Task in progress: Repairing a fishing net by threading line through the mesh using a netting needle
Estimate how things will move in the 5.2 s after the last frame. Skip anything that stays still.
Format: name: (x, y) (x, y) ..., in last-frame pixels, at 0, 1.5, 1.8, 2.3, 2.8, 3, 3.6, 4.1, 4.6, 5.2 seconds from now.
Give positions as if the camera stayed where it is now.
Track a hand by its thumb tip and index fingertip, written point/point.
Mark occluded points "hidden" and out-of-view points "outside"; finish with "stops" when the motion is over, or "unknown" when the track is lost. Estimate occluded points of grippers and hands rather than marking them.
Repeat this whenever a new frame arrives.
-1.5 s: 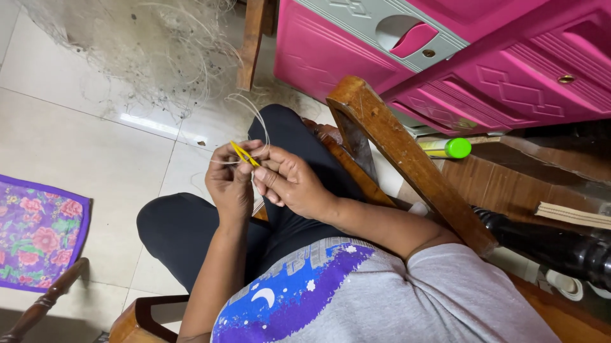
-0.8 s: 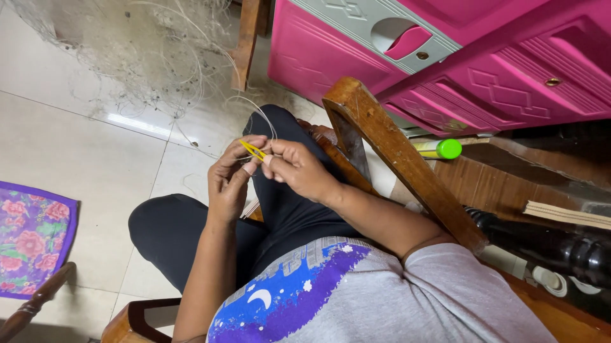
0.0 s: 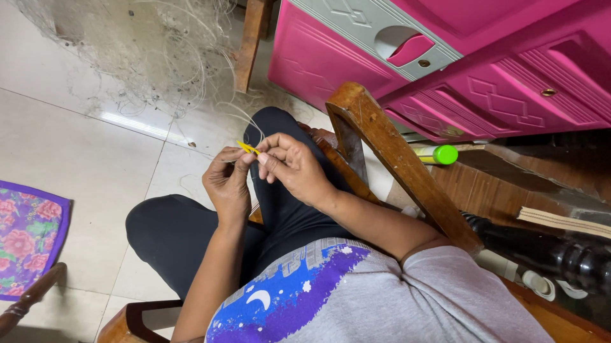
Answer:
yellow netting needle: (251, 150) (256, 164) (255, 164) (264, 179) (267, 183) (266, 183) (259, 179) (257, 172) (252, 169) (261, 195)
translucent fishing net with white line: (148, 52) (149, 58) (148, 56) (146, 57) (152, 56) (155, 54) (160, 50) (158, 54) stops
left hand: (252, 153)/(247, 151) (231, 155)/(234, 150) (238, 157)/(240, 152) (233, 155)/(235, 151) (240, 158)/(243, 159) (239, 160)/(243, 164) (237, 165)/(232, 160) (233, 161)/(232, 166) (232, 161)/(230, 166) (214, 156)/(216, 162)
right hand: (258, 156)/(256, 150) (252, 172)/(256, 162) (255, 170)/(257, 164) (255, 177)/(257, 170) (255, 175)/(257, 169) (252, 175)/(256, 171) (248, 176)/(251, 167) (251, 179)/(251, 165) (248, 178)/(246, 162) (249, 182)/(242, 189)

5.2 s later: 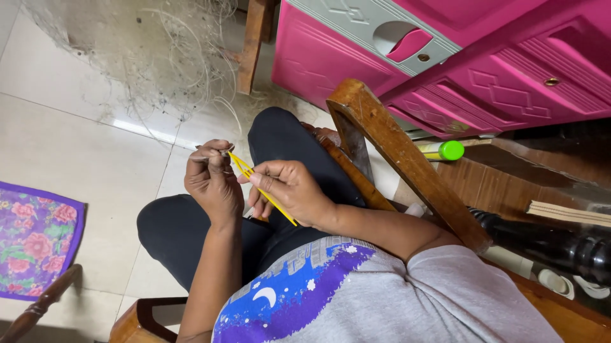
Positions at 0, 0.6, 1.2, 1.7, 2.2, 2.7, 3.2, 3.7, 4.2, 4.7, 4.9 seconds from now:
yellow netting needle: (263, 190) (269, 194) (324, 177) (341, 199) (319, 246) (311, 262) (310, 261) (311, 259) (313, 263) (312, 256) (310, 249)
translucent fishing net with white line: (158, 55) (160, 56) (211, 81) (227, 121) (211, 129) (201, 144) stops
left hand: (216, 152)/(218, 158) (229, 151)/(229, 156) (300, 168)/(293, 165) (292, 217)/(294, 172) (276, 206)/(277, 201) (276, 214)/(277, 210) (274, 216)/(274, 213) (272, 218)/(272, 214) (275, 221)/(272, 216) (281, 223)/(274, 229) (283, 222)/(277, 225)
right hand: (250, 177)/(244, 183) (255, 179)/(250, 187) (309, 164)/(304, 165) (325, 194)/(318, 195) (314, 233)/(304, 230) (300, 248)/(292, 243) (300, 247)/(292, 242) (301, 245)/(293, 242) (301, 249)/(292, 246) (301, 241)/(295, 237) (302, 235)/(296, 231)

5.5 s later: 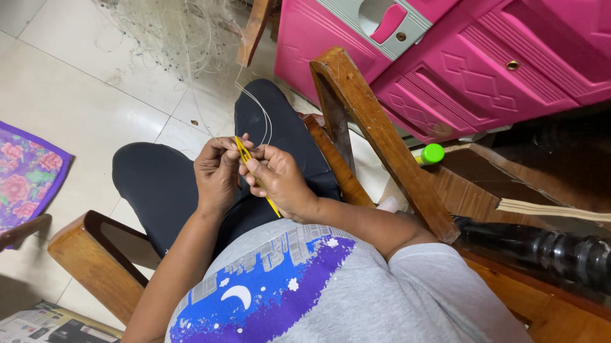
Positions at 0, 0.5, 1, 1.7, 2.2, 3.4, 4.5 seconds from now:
yellow netting needle: (257, 177) (261, 177) (253, 173) (241, 159) (248, 171) (245, 171) (244, 161)
translucent fishing net with white line: (177, 40) (184, 38) (184, 37) (185, 37) (184, 35) (185, 52) (182, 52)
left hand: (234, 147)/(233, 151) (238, 153)/(238, 155) (229, 148)/(227, 150) (223, 145)/(222, 145) (240, 151)/(239, 154) (241, 144)/(240, 145) (236, 145)/(236, 144)
right hand: (246, 159)/(245, 157) (248, 153)/(246, 154) (247, 163)/(244, 168) (242, 169)/(243, 165) (241, 172)/(244, 171) (241, 122)/(240, 128) (257, 122)/(257, 107)

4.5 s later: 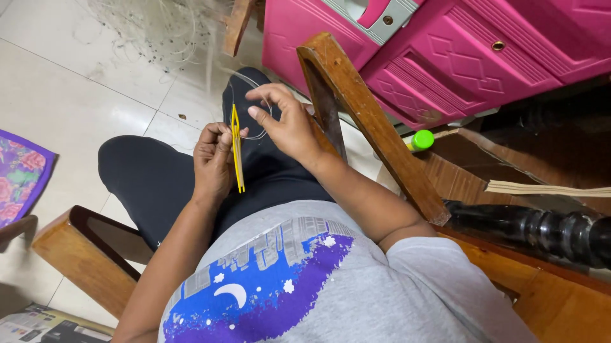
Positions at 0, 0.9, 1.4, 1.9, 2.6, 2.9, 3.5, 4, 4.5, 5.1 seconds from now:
yellow netting needle: (237, 149) (237, 147) (226, 136) (225, 143) (227, 205) (212, 223) (244, 202) (255, 141) (223, 105) (268, 119)
translucent fishing net with white line: (167, 36) (166, 30) (162, 26) (154, 26) (128, 18) outside outside (123, 16) (128, 10) (131, 14)
left hand: (228, 133)/(228, 132) (226, 128)/(226, 130) (209, 122)/(210, 125) (211, 122)/(210, 124) (159, 101)/(158, 111) (195, 113)/(185, 114) (155, 110)/(165, 104) (151, 143)/(159, 139) (197, 142)/(208, 140) (151, 141)/(160, 137)
right hand: (249, 108)/(248, 93) (227, 103)/(229, 113) (234, 99)/(230, 76) (221, 145)/(231, 152) (227, 207)/(225, 198) (212, 246)/(228, 237) (234, 211)/(227, 212) (246, 139)/(239, 135) (194, 98)/(182, 96) (247, 112)/(251, 116)

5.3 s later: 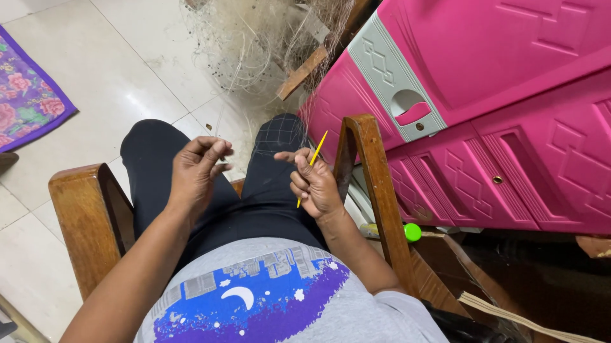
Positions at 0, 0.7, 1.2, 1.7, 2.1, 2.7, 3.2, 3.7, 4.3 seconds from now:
yellow netting needle: (311, 166) (305, 168) (296, 191) (286, 190) (289, 194) (276, 193) (280, 197) (262, 208) (260, 210)
translucent fishing net with white line: (258, 53) (251, 57) (247, 57) (253, 66) (254, 58) (259, 55) (256, 56) (252, 64) (248, 65)
left hand: (222, 143)/(222, 143) (200, 138)/(204, 134) (211, 145)/(214, 142) (226, 148)/(230, 143) (223, 148)/(226, 145) (208, 153)/(212, 152) (211, 155)/(213, 152) (197, 149)/(198, 147) (193, 150)/(194, 148)
right hand: (298, 156)/(297, 159) (290, 157)/(286, 154) (278, 186)/(270, 176) (265, 186)/(263, 178) (265, 192)/(270, 183) (254, 205)/(255, 192) (258, 199)/(258, 188) (262, 198)/(250, 188) (257, 201)/(250, 191)

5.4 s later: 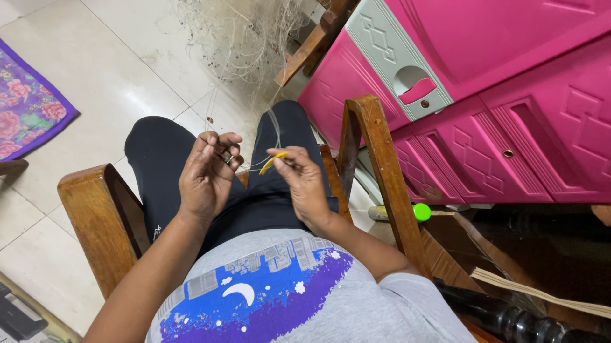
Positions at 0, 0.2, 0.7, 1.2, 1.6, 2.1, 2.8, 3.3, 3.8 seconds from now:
yellow netting needle: (272, 162) (308, 170) (253, 154) (250, 158) (263, 155) (276, 170) (281, 167) (290, 172) (320, 163)
left hand: (210, 147)/(213, 143) (206, 147)/(207, 142) (207, 151)/(211, 146) (224, 152)/(218, 146) (216, 147)/(214, 143) (216, 145)/(223, 141) (227, 148)/(231, 141) (234, 152)/(238, 141) (249, 160)/(250, 149)
right hand: (274, 159)/(271, 147) (307, 174)/(301, 170) (254, 161)/(252, 150) (252, 162)/(252, 156) (263, 159)/(262, 154) (268, 173)/(267, 165) (264, 177)/(266, 169) (269, 179)/(267, 174) (291, 166)/(291, 160)

